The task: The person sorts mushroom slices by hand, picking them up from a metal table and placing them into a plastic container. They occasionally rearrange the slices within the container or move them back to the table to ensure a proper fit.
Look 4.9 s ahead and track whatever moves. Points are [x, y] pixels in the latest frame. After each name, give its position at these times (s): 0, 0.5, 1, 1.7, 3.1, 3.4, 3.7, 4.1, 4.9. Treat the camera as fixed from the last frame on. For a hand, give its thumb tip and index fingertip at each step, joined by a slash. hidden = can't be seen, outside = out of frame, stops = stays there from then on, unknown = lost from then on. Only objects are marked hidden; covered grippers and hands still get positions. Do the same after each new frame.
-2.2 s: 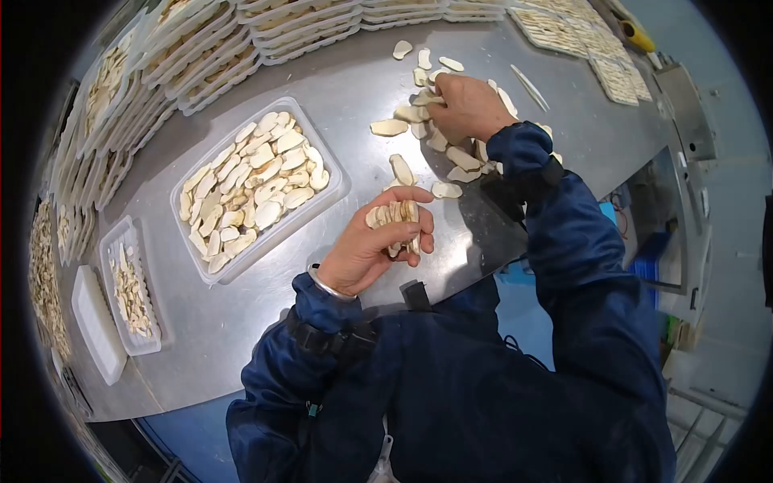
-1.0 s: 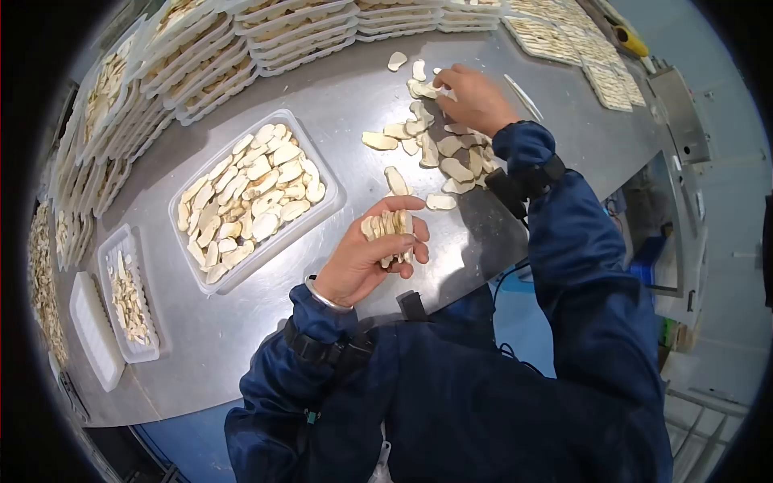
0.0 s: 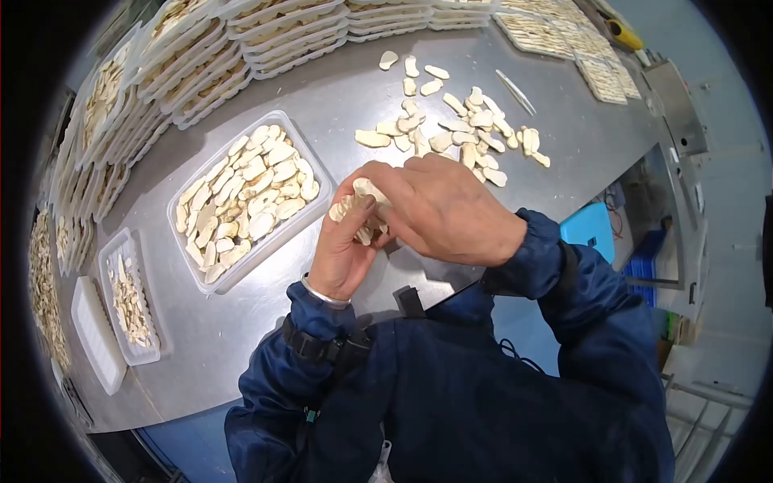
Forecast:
bunch of mushroom slices: [358, 216] [370, 222] [372, 224] [371, 222] [371, 222] [372, 222] [371, 222] [370, 230] [278, 213]
pale mushroom slice: hidden hidden hidden hidden hidden [490, 102] [489, 97] [375, 206] hidden
left hand: [364, 200]/[366, 170] [386, 211]/[392, 189] [384, 208]/[394, 188] [381, 207]/[392, 189] [385, 210]/[397, 190] [384, 210]/[395, 190] [382, 210]/[396, 190] [357, 199]/[390, 181] [282, 204]/[291, 159]
right hand: [394, 201]/[373, 182] [490, 160]/[482, 138] [520, 134]/[518, 131] [537, 116]/[538, 110] [498, 107]/[501, 105] [497, 108]/[497, 105] [498, 93]/[493, 89] [417, 218]/[394, 225] [494, 221]/[488, 212]

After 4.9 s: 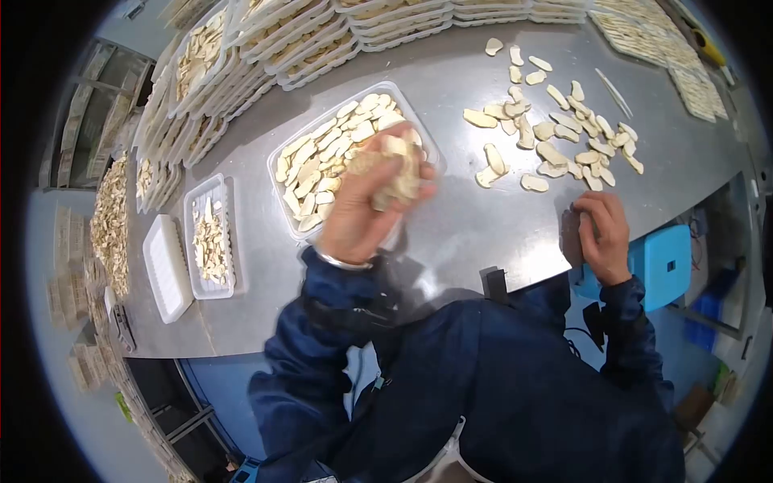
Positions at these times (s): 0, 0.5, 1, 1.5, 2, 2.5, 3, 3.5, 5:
clear plastic container of mushroom slices: [338, 157] [338, 157] [338, 157] [353, 159] [381, 180] [386, 205] [393, 209] [452, 209] [459, 213]
bunch of mushroom slices: [389, 170] [290, 91] [293, 103] [287, 118] stops
left hand: [396, 162]/[406, 124] [303, 98]/[299, 88] [302, 113]/[290, 93] [279, 200]/[279, 187] [303, 216]/[299, 195] [309, 263]/[300, 240] [321, 265]/[311, 238] [380, 258]/[371, 226] [388, 261]/[376, 225]
right hand: [587, 217]/[583, 207] [583, 221]/[582, 209] [582, 220]/[581, 208] [581, 220]/[579, 208] [593, 202]/[590, 192] [544, 191]/[548, 177] [544, 188]/[547, 174] [544, 175]/[547, 158] [533, 85]/[533, 81]

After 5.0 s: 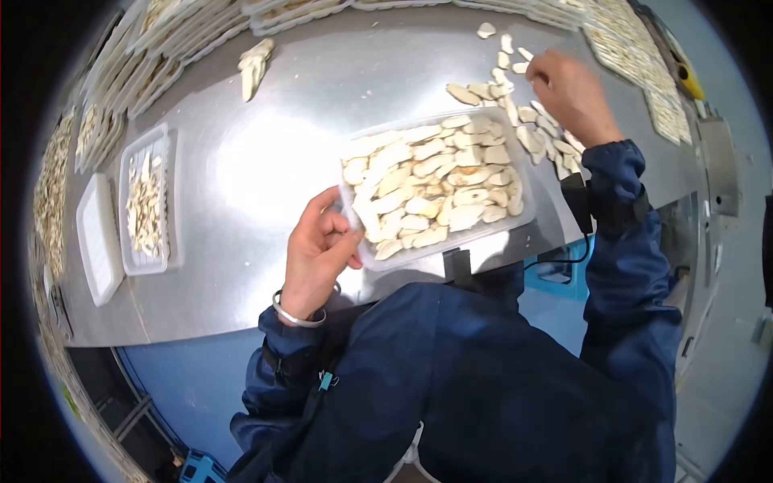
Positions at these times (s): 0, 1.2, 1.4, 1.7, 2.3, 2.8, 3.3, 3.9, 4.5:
clear plastic container of mushroom slices: [435, 187] [409, 181] [412, 181] [419, 180] [433, 180] [435, 181] [436, 180] [421, 186] [409, 189]
oval mushroom slice: [527, 53] [527, 53] [527, 53] [527, 55] [514, 49] [364, 150] [358, 152] [345, 157] [345, 157]
left hand: [359, 233]/[344, 192] [334, 228]/[322, 187] [338, 227]/[323, 186] unknown
right hand: [535, 75]/[534, 71] [582, 80]/[579, 72] [549, 63]/[546, 53] [534, 62]/[537, 54] [520, 59]/[525, 50] [388, 154]/[384, 142] [386, 153]/[377, 144] [588, 78]/[586, 74] [503, 61]/[516, 61]

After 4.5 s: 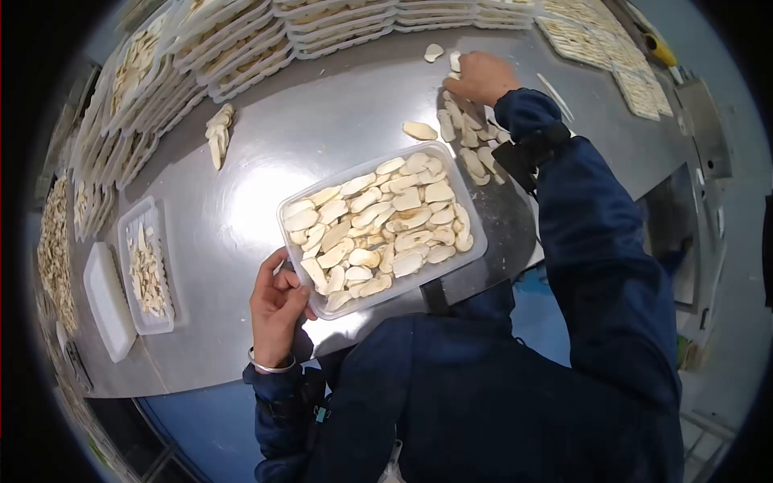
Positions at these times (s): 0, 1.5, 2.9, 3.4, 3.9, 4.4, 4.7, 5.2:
short mushroom slice: [453, 76] [444, 77] [315, 219] [309, 222] [303, 225] stops
left hand: [306, 287]/[291, 249] [310, 283]/[296, 244] stops
right hand: [451, 81]/[467, 77] [449, 85]/[459, 75] [325, 224]/[313, 210] [575, 113]/[579, 113] [558, 144]/[555, 142] [516, 165]/[524, 153] [526, 150]/[527, 147] [502, 123]/[516, 121]

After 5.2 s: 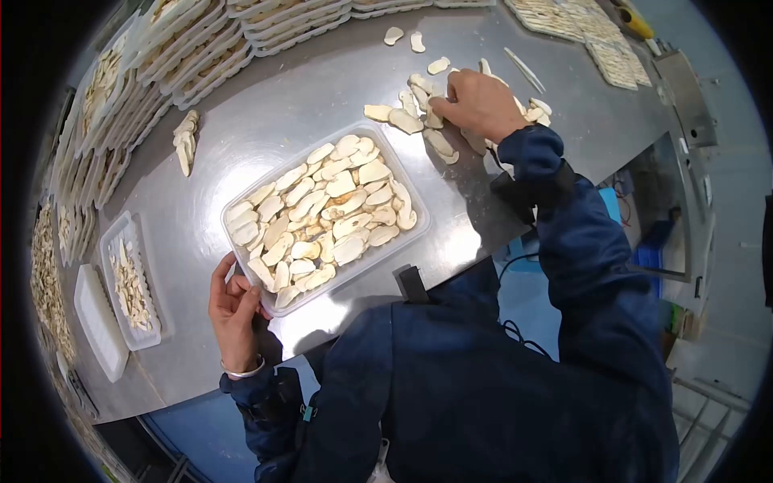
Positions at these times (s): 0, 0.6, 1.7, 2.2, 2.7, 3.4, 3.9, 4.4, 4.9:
right hand: [441, 101]/[460, 97] [513, 70]/[506, 65] [520, 82]/[523, 74] [504, 92]/[504, 85] [538, 87]/[531, 83] [548, 102]/[545, 92] [558, 106]/[550, 99] [529, 84]/[525, 77] [513, 180]/[501, 172]

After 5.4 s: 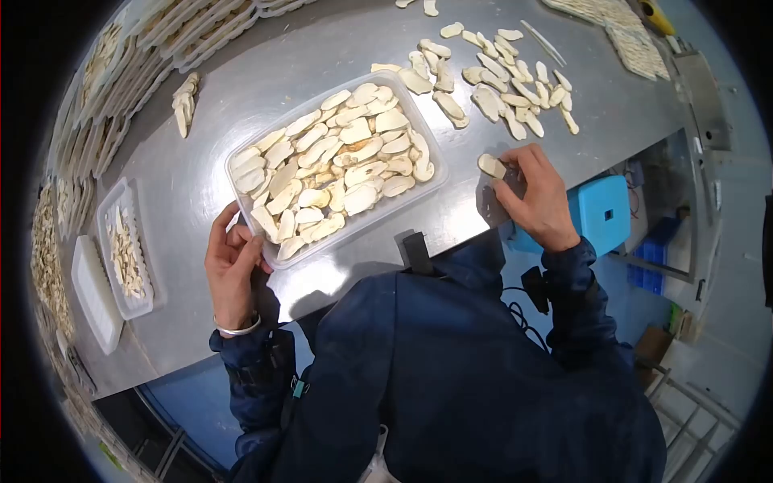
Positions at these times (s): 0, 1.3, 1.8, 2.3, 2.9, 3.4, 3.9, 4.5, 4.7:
rounded mushroom slice: [492, 165] [476, 172] [483, 172] [483, 169] [483, 177] stops
right hand: [505, 179]/[509, 165] [492, 161]/[496, 141] [482, 178]/[491, 167] [486, 184]/[491, 164] [524, 147]/[537, 141] [533, 115]/[541, 119] [554, 133]/[557, 133] [535, 120]/[541, 120] [538, 123]/[543, 121]

